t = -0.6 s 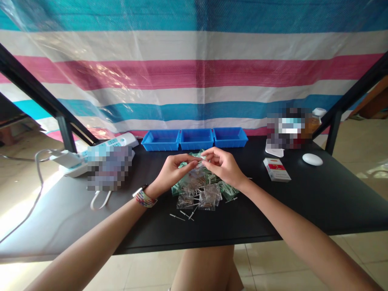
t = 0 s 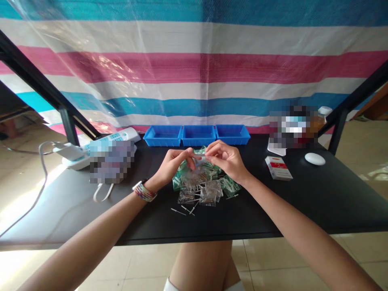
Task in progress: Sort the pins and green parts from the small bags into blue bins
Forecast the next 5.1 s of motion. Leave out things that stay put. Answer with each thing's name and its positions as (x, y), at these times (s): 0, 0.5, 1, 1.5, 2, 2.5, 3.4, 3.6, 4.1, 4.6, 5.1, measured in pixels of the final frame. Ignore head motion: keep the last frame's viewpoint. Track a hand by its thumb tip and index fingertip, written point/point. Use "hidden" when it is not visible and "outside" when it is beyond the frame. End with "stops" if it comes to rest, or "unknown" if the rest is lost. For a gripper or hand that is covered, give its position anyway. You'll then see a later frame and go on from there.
small clear bag of pins: (198, 156) (186, 138) hidden hidden hidden hidden hidden hidden hidden hidden hidden
small clear bag of pins: hidden hidden hidden (200, 155) (203, 153) (202, 158) (201, 157) (200, 159) (199, 156) (200, 155) (193, 145)
left hand: (194, 150)/(196, 168) (183, 141)/(183, 141) (167, 135)/(166, 130) (178, 141)/(181, 141) (200, 158)/(196, 153) (202, 159)/(196, 158) (199, 160)/(196, 156) (196, 155)/(192, 168) (199, 158)/(198, 162) (200, 157)/(198, 160) (191, 148)/(188, 147)
right hand: (205, 159)/(208, 159) (205, 162)/(198, 155) (204, 166)/(199, 168) (207, 155)/(204, 156) (205, 156)/(205, 154) (205, 156)/(204, 156) (202, 161)/(203, 158) (203, 159)/(204, 159) (206, 160)/(199, 158) (204, 159)/(204, 150) (212, 150)/(210, 146)

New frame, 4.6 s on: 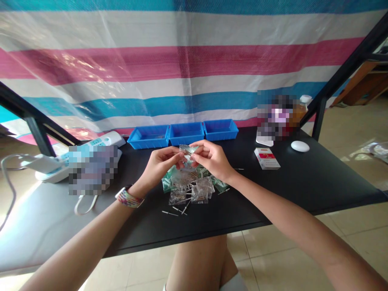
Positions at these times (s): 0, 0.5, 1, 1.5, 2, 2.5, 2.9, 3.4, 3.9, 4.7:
small clear bag of pins: (187, 153) (179, 143) (153, 132) hidden hidden hidden hidden hidden hidden hidden
small clear bag of pins: hidden hidden (192, 154) (193, 150) (187, 153) (186, 158) (190, 156) (190, 157) (187, 161) (184, 159)
left hand: (186, 155)/(186, 158) (177, 147)/(174, 146) (150, 134)/(148, 135) (150, 138)/(150, 139) (189, 159)/(187, 160) (189, 160)/(183, 165) (190, 161)/(186, 163) (191, 161)/(185, 166) (187, 157)/(184, 164) (176, 147)/(180, 169)
right hand: (190, 156)/(190, 147) (199, 146)/(197, 142) (197, 157)/(197, 155) (198, 153)/(194, 147) (190, 159)/(191, 149) (188, 161)/(189, 159) (189, 164)/(191, 156) (190, 165)/(191, 156) (188, 160)/(190, 156) (189, 161)/(188, 161)

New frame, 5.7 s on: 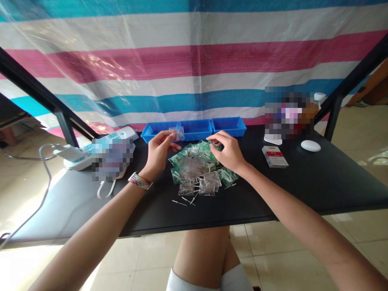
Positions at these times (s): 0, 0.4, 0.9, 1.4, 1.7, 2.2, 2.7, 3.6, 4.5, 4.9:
small clear bag of pins: (177, 133) (167, 129) hidden hidden hidden hidden hidden hidden hidden hidden
small pale green bag of parts: hidden (207, 151) (206, 150) (200, 146) (198, 148) (197, 149) (197, 151) (198, 152) (164, 127) (167, 132)
left hand: (177, 136)/(175, 136) (164, 129)/(163, 127) (168, 135)/(168, 131) (189, 145)/(190, 145) (200, 154)/(190, 158) (199, 160)/(195, 154) (201, 160)/(192, 157) (197, 153)/(197, 160) (162, 132)/(164, 131) (158, 132)/(162, 128)
right hand: (211, 146)/(205, 144) (205, 154)/(205, 149) (208, 153)/(209, 150) (203, 150)/(206, 140) (198, 156)/(200, 145) (197, 157)/(203, 153) (196, 161)/(202, 156) (207, 155)/(196, 156) (213, 149)/(212, 145) (213, 150)/(211, 144)

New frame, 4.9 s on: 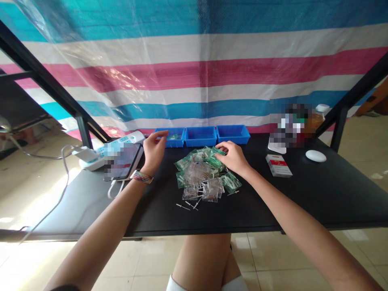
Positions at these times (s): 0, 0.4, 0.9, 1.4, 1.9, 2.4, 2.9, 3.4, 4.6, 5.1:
small pale green bag of parts: (173, 137) (180, 135) (189, 131) (199, 127) (203, 137) (203, 137) (203, 137) (203, 137) hidden hidden
small green bag of parts: (218, 152) (218, 153) (218, 152) (218, 145) (215, 147) (215, 146) (209, 150) (204, 152) (212, 137) (203, 137)
right hand: (217, 155)/(215, 150) (217, 155)/(215, 150) (218, 154)/(215, 148) (217, 146)/(220, 145) (214, 149)/(217, 147) (215, 146)/(220, 146) (207, 156)/(210, 153) (210, 157)/(206, 157) (215, 138)/(219, 138) (213, 148)/(214, 147)

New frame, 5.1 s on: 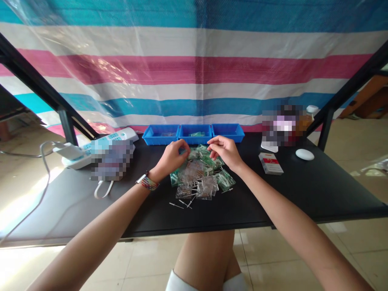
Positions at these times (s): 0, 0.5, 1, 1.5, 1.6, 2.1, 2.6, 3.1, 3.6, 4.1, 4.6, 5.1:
small clear bag of pins: hidden (198, 149) (199, 146) (198, 152) (197, 151) (175, 132) hidden hidden hidden hidden hidden hidden
small green bag of parts: hidden hidden hidden hidden hidden hidden (215, 156) (217, 153) (206, 149) (204, 148) (206, 151) (204, 149)
left hand: (189, 152)/(189, 152) (196, 147)/(189, 147) (196, 145)/(190, 156) (197, 150)/(196, 156) (196, 151)/(197, 152) (174, 134)/(173, 131) (165, 132)/(166, 128) (177, 139)/(179, 139) (203, 156)/(198, 156) (203, 158)/(196, 162) (201, 159)/(196, 165) (199, 155)/(196, 163)
right hand: (208, 146)/(209, 145) (201, 151)/(203, 151) (202, 150)/(206, 150) (203, 156)/(198, 158) (204, 154)/(197, 155) (213, 145)/(208, 146) (215, 157)/(211, 152) (214, 148)/(213, 143) (206, 149)/(208, 140) (201, 156)/(203, 152) (201, 165)/(202, 159) (199, 159)/(205, 154)

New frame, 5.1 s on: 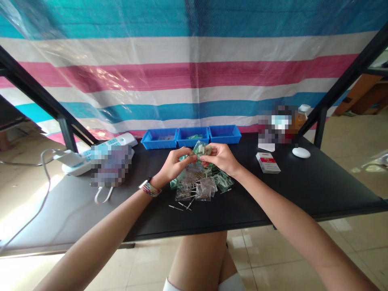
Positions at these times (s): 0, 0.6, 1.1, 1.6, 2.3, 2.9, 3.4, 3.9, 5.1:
small green bag of parts: (195, 137) (195, 137) (195, 137) (195, 137) (195, 137) (195, 137) (192, 135) (189, 134) (224, 135)
small green bag of parts: (202, 150) (201, 155) (199, 151) (200, 149) (204, 121) (216, 134) hidden hidden hidden
left hand: (197, 157)/(195, 165) (196, 153)/(197, 163) (197, 154)/(196, 151) (193, 152)/(197, 155) (188, 160)/(196, 157) (188, 160)/(195, 159) (188, 160)/(195, 159) (188, 160)/(196, 160) (196, 161)/(200, 159)
right hand: (197, 161)/(202, 156) (205, 156)/(193, 152) (204, 156)/(200, 140) (203, 151)/(208, 150) (204, 121)/(210, 123) (223, 122)/(224, 124) (189, 141)/(194, 134) (189, 137)/(191, 130) (214, 159)/(215, 157)

